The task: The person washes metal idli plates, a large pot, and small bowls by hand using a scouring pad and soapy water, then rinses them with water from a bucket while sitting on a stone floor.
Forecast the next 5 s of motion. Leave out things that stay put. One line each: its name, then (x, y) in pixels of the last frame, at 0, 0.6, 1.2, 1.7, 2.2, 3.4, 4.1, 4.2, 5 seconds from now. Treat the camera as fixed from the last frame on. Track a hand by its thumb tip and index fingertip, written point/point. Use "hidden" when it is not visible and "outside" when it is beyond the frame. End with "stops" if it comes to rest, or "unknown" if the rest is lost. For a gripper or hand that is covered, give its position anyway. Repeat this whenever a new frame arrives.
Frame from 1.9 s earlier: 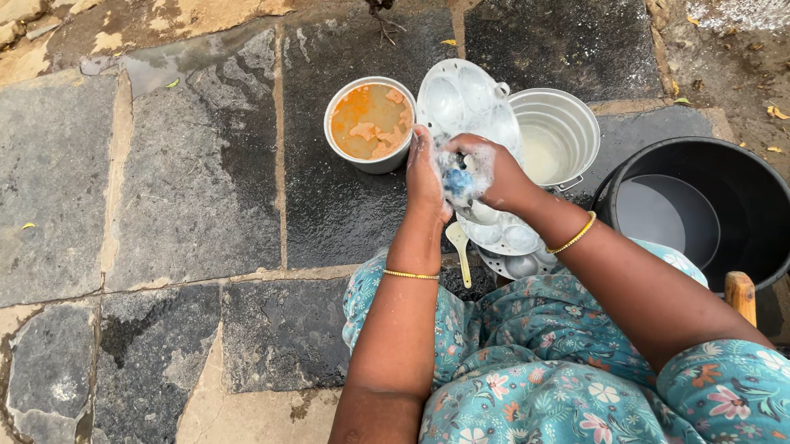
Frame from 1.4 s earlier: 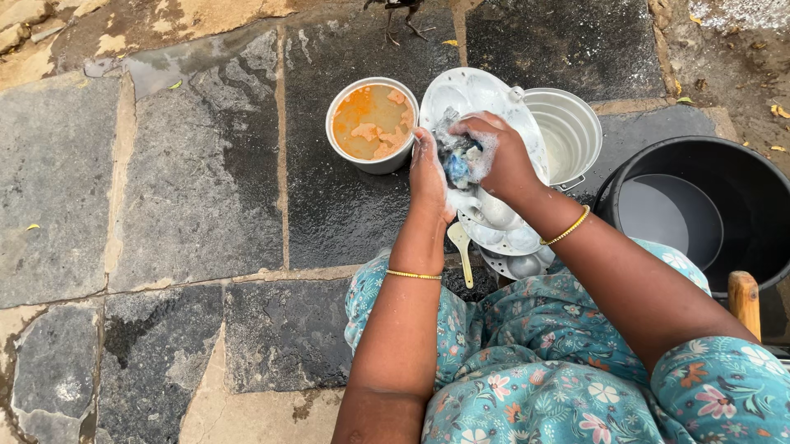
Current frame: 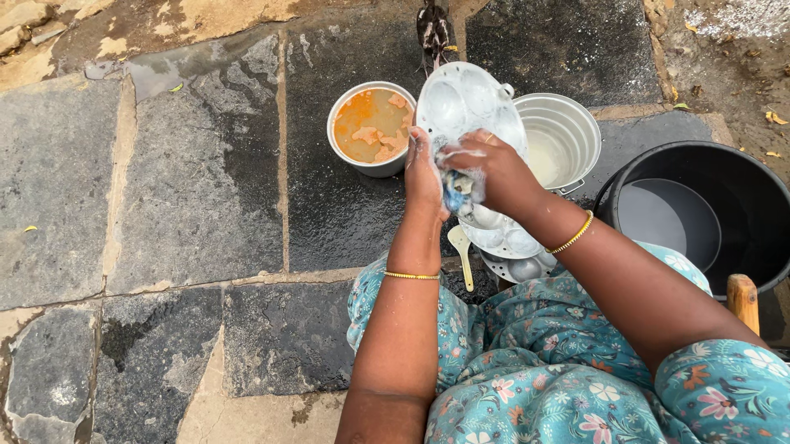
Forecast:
metal idli plate: (472, 138) (463, 139) (451, 138) (467, 141) (441, 132) (495, 145) (484, 142) (491, 140) (473, 142)
steel wool and blue scouring pad: (457, 185) (460, 172) (457, 182) (453, 167) (456, 178) (462, 181) (466, 179) (466, 178) (458, 156)
left hand: (409, 128)/(430, 115) (401, 130)/(412, 115) (411, 134)/(400, 116) (411, 131)/(423, 121) (371, 143)/(375, 130) (445, 135)/(456, 129) (413, 132)/(426, 121) (419, 132)/(436, 121) (415, 138)/(415, 129)
right hand: (459, 190)/(441, 168) (464, 185)/(440, 142) (470, 201)/(445, 172) (458, 180)/(455, 158) (460, 206)/(451, 151) (467, 190)/(453, 172) (476, 201)/(456, 173) (477, 202)/(455, 175) (473, 159)/(450, 138)

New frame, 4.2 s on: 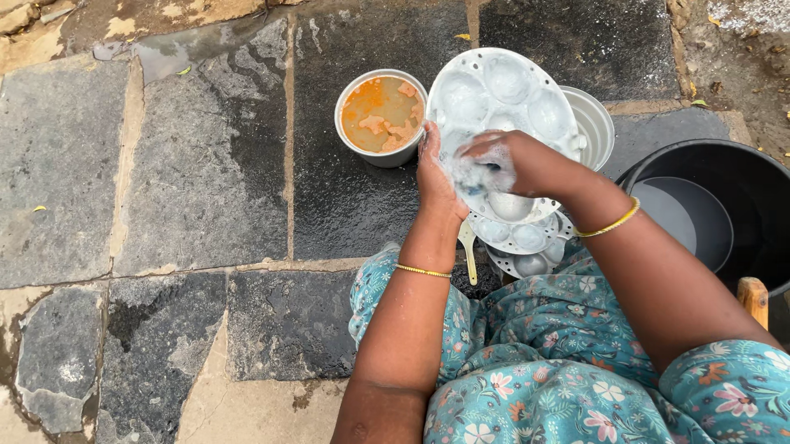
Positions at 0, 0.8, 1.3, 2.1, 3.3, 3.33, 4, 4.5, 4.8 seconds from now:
metal idli plate: (501, 134) (483, 136) (465, 142) (476, 139) (468, 132) (467, 134) (468, 120) (438, 113) (447, 97)
steel wool and blue scouring pad: (475, 173) (467, 151) (471, 154) (469, 162) (472, 192) (474, 194) (484, 156) (468, 172) (457, 165)
left hand: (428, 125)/(445, 115) (423, 131)/(424, 122) (427, 135)/(424, 131) (419, 128)/(426, 121) (414, 126)/(421, 119) (414, 127)/(421, 119) (404, 127)/(399, 117) (349, 135)/(369, 114) (422, 141)/(451, 125)
right hand: (485, 197)/(463, 170) (482, 154)/(459, 132) (479, 176)/(470, 148) (462, 182)/(448, 162) (497, 193)/(455, 170) (497, 198)/(455, 172) (484, 186)/(470, 165) (479, 201)/(454, 155) (462, 169)/(452, 138)

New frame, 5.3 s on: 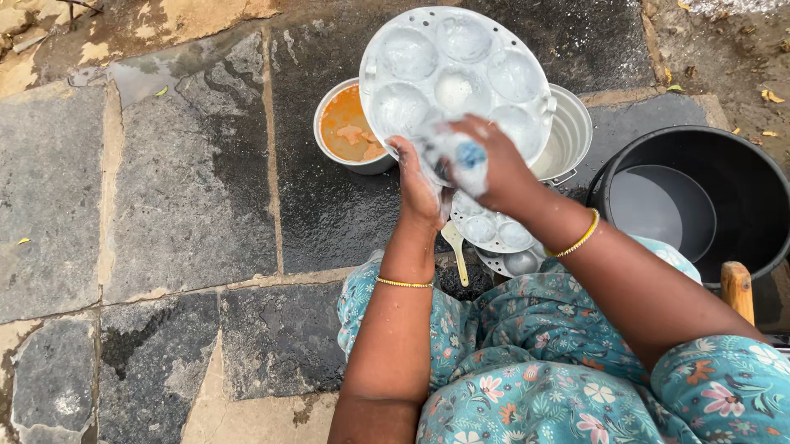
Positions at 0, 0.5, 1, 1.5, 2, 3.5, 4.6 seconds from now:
metal idli plate: (456, 92) (457, 86) (457, 81) (420, 77) (431, 75) (473, 97) (465, 100)
steel wool and blue scouring pad: (457, 154) (459, 135) (461, 142) (515, 133) (512, 131) (494, 106) (493, 130)
left hand: (386, 139)/(439, 113) (418, 138)/(426, 122) (428, 139)/(431, 122) (377, 131)/(382, 118) (404, 145)/(388, 131) (445, 159)/(445, 128) (431, 159)/(430, 133)
right hand: (449, 153)/(449, 119) (462, 158)/(451, 115) (457, 148)/(454, 129) (497, 157)/(490, 113) (493, 160)/(488, 130) (486, 114)/(497, 91) (476, 142)/(483, 124)

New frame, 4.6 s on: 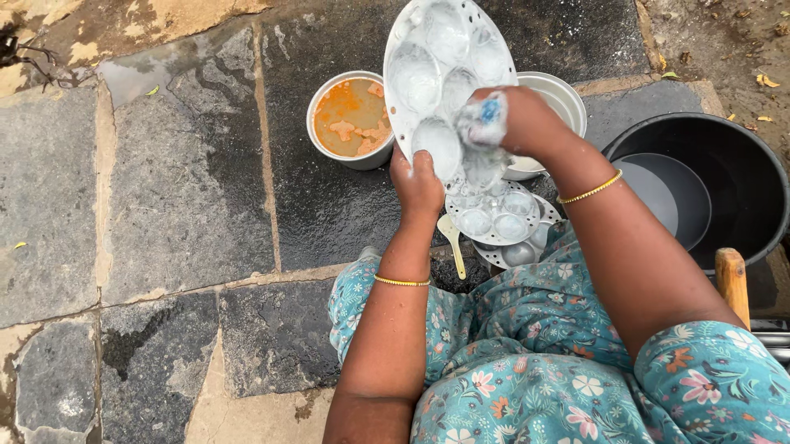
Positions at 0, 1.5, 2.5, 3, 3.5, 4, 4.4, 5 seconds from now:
metal idli plate: (452, 89) (456, 97) (461, 170) (472, 193) (464, 227) stops
steel wool and blue scouring pad: (483, 118) (635, 26) (558, 104) (528, 171) (519, 110) (447, 188) (431, 165) (410, 133)
large ribbed aluminium pot: (555, 111) (555, 111) (555, 111) (535, 89) (512, 32) (362, 101) (437, 132) (455, 90)
left hand: (421, 152)/(418, 124) (379, 120)/(380, 108) (471, 154)/(468, 149) (472, 213)/(479, 213) (455, 152)/(439, 144) (337, 144)/(382, 102) (359, 139)/(402, 98) (378, 131)/(422, 93)
right hand: (466, 132)/(472, 113) (627, 2)/outside (540, 102)/(554, 94) (525, 170)/(527, 168) (533, 88)/(509, 94) (435, 202)/(422, 175) (412, 163)/(410, 128) (407, 155)/(409, 112)

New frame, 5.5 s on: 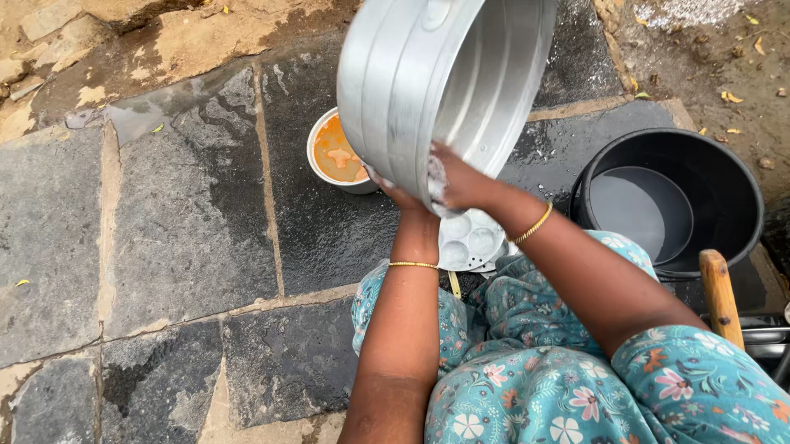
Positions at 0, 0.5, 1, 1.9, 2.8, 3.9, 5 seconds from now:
steel wool and blue scouring pad: (436, 173) (430, 135) (428, 129) (423, 117) (457, 142) hidden hidden
large ribbed aluminium pot: (447, 89) (501, 78) (434, 101) (495, 78) (489, 116) (506, 120) (464, 74)
left hand: (370, 154)/(399, 122) (372, 146)/(402, 115) (388, 145)/(422, 116) (419, 150)/(417, 139) (389, 148)/(391, 164) (422, 160)/(421, 168) (369, 148)/(403, 137)
right hand: (410, 180)/(402, 141) (421, 160)/(414, 126) (400, 214)/(382, 174) (394, 181)/(391, 132) (454, 154)/(447, 125) (447, 139)/(453, 109) (551, 68)/(514, 53)

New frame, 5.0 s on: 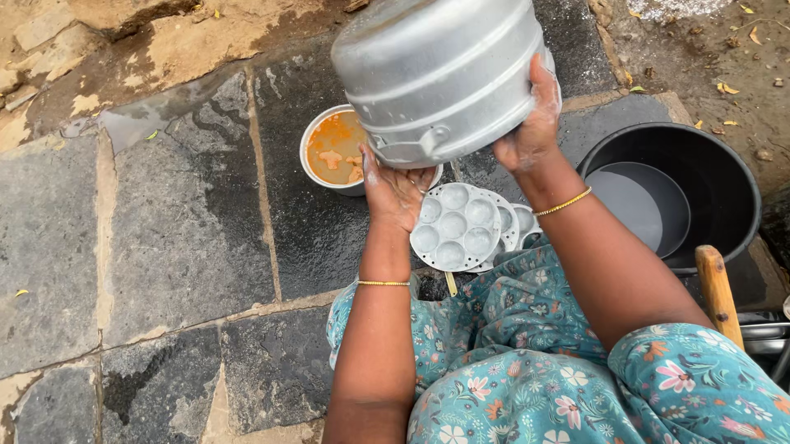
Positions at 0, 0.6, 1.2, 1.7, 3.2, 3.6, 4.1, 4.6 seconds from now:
steel wool and blue scouring pad: hidden (469, 131) (506, 80) (477, 82) (416, 120) (558, 73) (528, 64) (540, 89)
large ribbed aluminium pot: (442, 76) (404, 114) (420, 116) (426, 136) (384, 121) (443, 138) (477, 115) (485, 74)
small steel bowl: hidden hidden hidden hidden hidden (401, 155) (401, 155) (421, 156)
left hand: (360, 151)/(394, 138) (345, 151)/(355, 149) (376, 149)/(384, 144) (426, 158)/(410, 175) (321, 165)/(336, 157) (472, 158)/(459, 163) (513, 210)/(505, 205) (420, 195)/(421, 188)
right hand: (538, 66)/(502, 51) (454, 136)/(464, 118) (500, 67)/(498, 63) (464, 74)/(473, 62) (436, 122)/(443, 85) (599, 38)/(542, 45) (589, 21)/(515, 42) (571, 46)/(533, 66)

